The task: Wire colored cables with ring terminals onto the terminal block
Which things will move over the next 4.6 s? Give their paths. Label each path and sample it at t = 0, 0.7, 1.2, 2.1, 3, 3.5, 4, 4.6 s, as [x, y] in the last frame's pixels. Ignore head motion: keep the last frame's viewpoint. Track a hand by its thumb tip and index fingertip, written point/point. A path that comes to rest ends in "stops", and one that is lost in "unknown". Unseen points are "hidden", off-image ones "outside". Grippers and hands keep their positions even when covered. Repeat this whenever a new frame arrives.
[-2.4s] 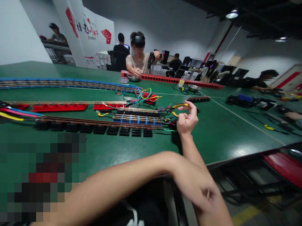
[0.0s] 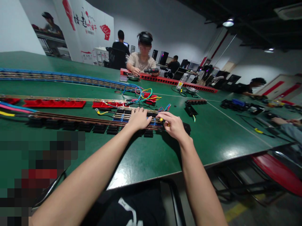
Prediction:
yellow-handled pliers: [162, 118] [164, 118] [172, 115] [180, 115] [179, 111] [177, 111] [176, 112] [175, 114]
right hand: [168, 123]/[156, 117] [164, 123]/[159, 115] [168, 118]/[169, 110] [179, 114]/[185, 110] [178, 114]/[181, 105] [176, 110]/[178, 103] [175, 109]/[173, 105] [172, 110]/[169, 107]

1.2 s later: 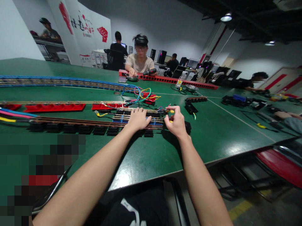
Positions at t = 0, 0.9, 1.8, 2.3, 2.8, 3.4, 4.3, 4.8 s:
yellow-handled pliers: [171, 114] [179, 114] [177, 110] [176, 109] [175, 110] [174, 113] [164, 113] [160, 119]
right hand: [167, 117]/[167, 109] [179, 113]/[184, 109] [177, 113]/[180, 103] [174, 108]/[177, 102] [174, 108]/[172, 104] [170, 109]/[168, 106] [162, 114]/[160, 113] [157, 122]/[156, 118]

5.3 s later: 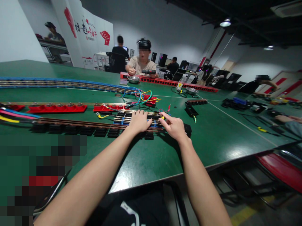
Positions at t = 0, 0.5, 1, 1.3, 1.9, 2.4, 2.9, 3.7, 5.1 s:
yellow-handled pliers: [163, 117] [169, 115] [172, 114] [175, 114] [177, 116] [175, 115] [175, 115] [175, 115] [187, 131]
right hand: [160, 119]/[160, 113] [167, 114]/[166, 109] [175, 111]/[170, 110] [181, 109]/[174, 109] [188, 107]/[180, 109] [182, 108]/[175, 109] [178, 108]/[174, 109] [177, 108]/[173, 109] [191, 137]/[193, 120]

